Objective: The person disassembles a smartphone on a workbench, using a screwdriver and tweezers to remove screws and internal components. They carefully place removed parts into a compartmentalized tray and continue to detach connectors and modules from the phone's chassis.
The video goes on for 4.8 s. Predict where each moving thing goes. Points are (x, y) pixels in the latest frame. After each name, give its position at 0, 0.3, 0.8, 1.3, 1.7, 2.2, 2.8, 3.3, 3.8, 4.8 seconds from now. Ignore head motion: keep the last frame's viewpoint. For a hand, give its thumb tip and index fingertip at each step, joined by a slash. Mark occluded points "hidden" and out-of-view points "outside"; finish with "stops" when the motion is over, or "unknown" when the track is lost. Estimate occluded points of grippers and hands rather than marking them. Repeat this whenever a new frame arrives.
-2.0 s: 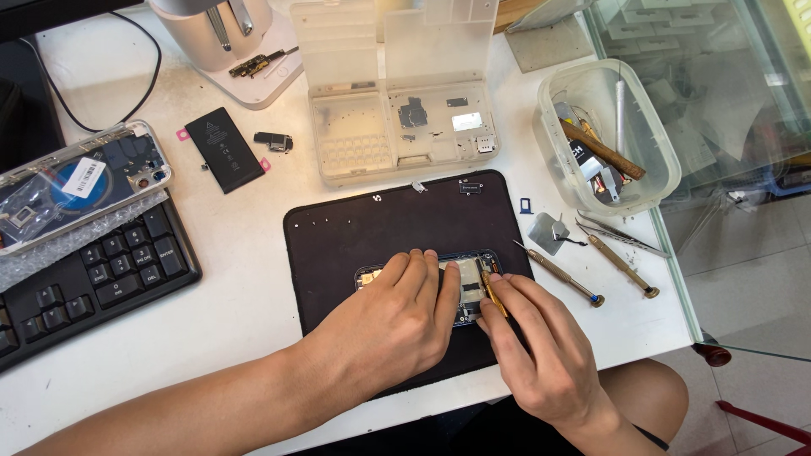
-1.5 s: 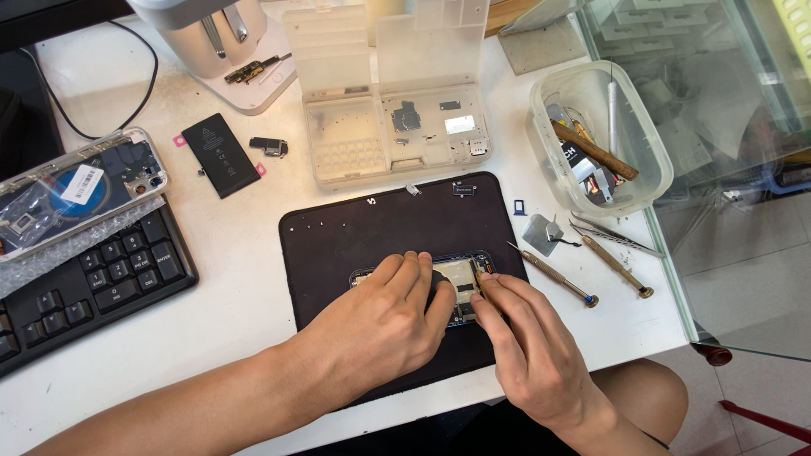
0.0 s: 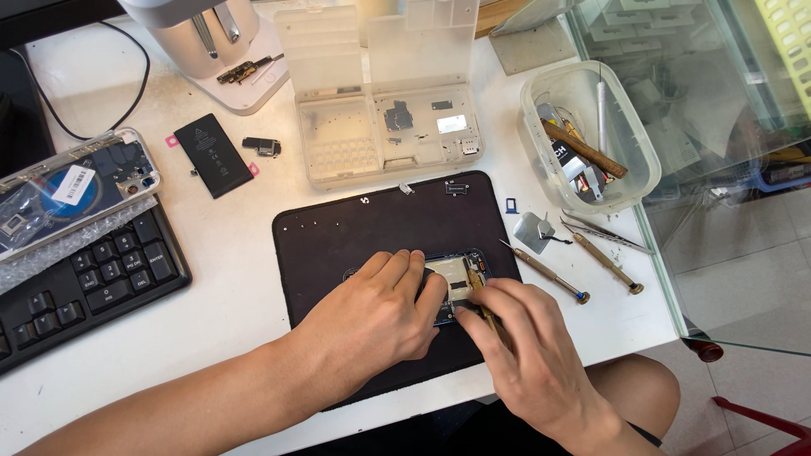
opened blue smartphone chassis: (423, 291) (422, 292) (423, 292) (427, 295) (422, 310) (428, 309) stops
brass screwdriver with red band: (487, 309) (489, 313) (484, 280) (491, 294) (542, 296) (533, 292) (526, 286) (535, 286) (537, 287) (524, 358)
left hand: (428, 337)/(416, 284) (428, 334)/(419, 280) (430, 334)/(418, 280) (417, 337)/(437, 267) (418, 347)/(483, 308) (406, 333)/(416, 297) (405, 278)/(402, 265) (308, 223)/(309, 217) (323, 240)/(344, 216) (399, 369)/(471, 311)
right hand: (483, 328)/(468, 301) (483, 328)/(465, 301) (487, 318)/(489, 287) (509, 324)/(503, 307) (559, 298)/(560, 261) (559, 289)/(546, 256) (551, 285)/(542, 251) (558, 283)/(552, 250) (560, 283)/(556, 247) (505, 365)/(537, 333)

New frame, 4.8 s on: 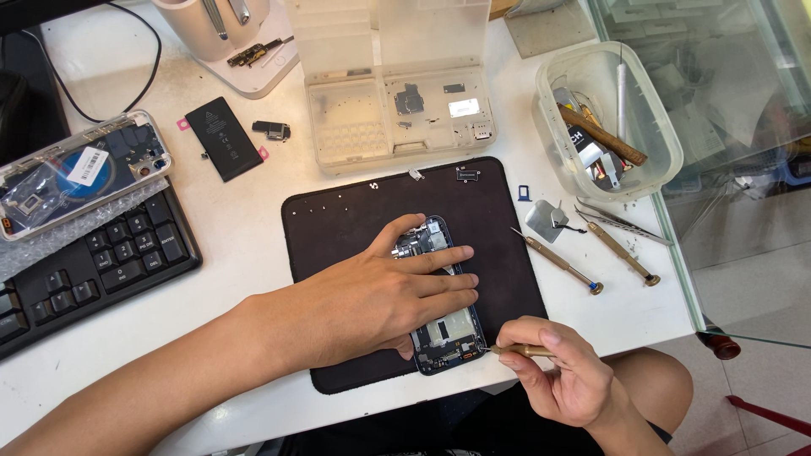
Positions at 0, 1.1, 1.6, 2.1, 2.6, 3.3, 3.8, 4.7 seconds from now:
brass screwdriver with red band: (532, 351) (488, 358) (501, 358) (507, 361) (568, 313) (547, 269) stops
left hand: (406, 358)/(480, 302) (408, 351)/(476, 295) (406, 355)/(476, 299) (406, 355)/(476, 298) (450, 358)/(467, 285) (340, 210)/(333, 212) (328, 205)/(324, 207) (422, 403)/(383, 328)
right hand: (513, 357)/(547, 326) (501, 390)/(493, 359) (501, 387)/(501, 338) (504, 389)/(491, 316) (564, 307)/(620, 237) (543, 265)/(584, 211) (543, 266)/(583, 213) (545, 261)/(588, 205)

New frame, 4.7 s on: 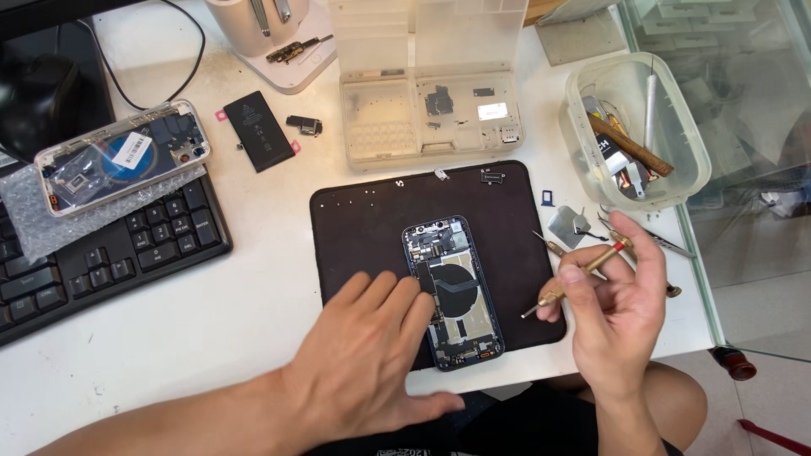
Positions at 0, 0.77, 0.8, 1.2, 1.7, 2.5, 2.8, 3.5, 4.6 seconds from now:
opened blue smartphone chassis: (452, 293) (454, 278) (456, 277) (448, 281) (452, 273) (450, 270) (462, 302) (456, 308) (457, 308)
brass screwdriver with red band: (578, 276) (567, 285) (571, 286) (567, 291) (585, 274) stops
brass screwdriver with dark cap: (646, 268) (646, 268) (646, 268) (646, 268) (653, 268) (603, 296) (552, 321) (443, 317) (447, 319)
left hand: (442, 402)/(407, 326) (448, 369)/(434, 316) (451, 369)/(435, 318) (446, 363)/(411, 297) (441, 357)/(422, 267) (487, 341)/(433, 243) (416, 370)/(427, 255) (401, 370)/(412, 252) (401, 373)/(416, 258)
right hand: (569, 270)/(614, 217) (556, 271)/(584, 217) (557, 270)/(585, 217) (556, 307)/(567, 286) (628, 271)/(632, 255) (579, 303)/(581, 281) (541, 328)/(539, 305) (453, 338)/(439, 319) (444, 337)/(434, 317)

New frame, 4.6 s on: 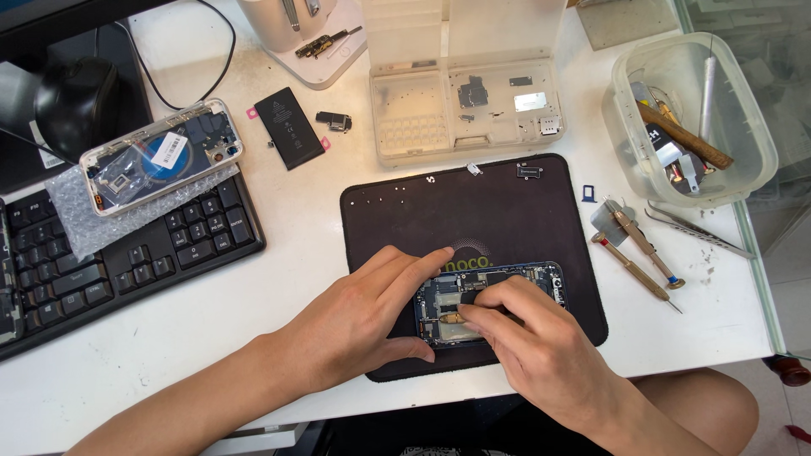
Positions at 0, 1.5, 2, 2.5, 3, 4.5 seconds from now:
brass screwdriver with dark cap: (479, 319) (476, 314) (479, 315) (476, 316) (473, 317) (485, 296)
left hand: (430, 369)/(445, 252) (429, 367)/(444, 246) (429, 367)/(444, 246) (428, 368)/(443, 247) (428, 369)/(441, 246) (409, 318)/(401, 306)
right hand: (474, 332)/(464, 313) (461, 331)/(464, 287) (461, 332)/(463, 286) (460, 333)/(460, 292) (465, 334)/(463, 310) (461, 316)/(460, 297)

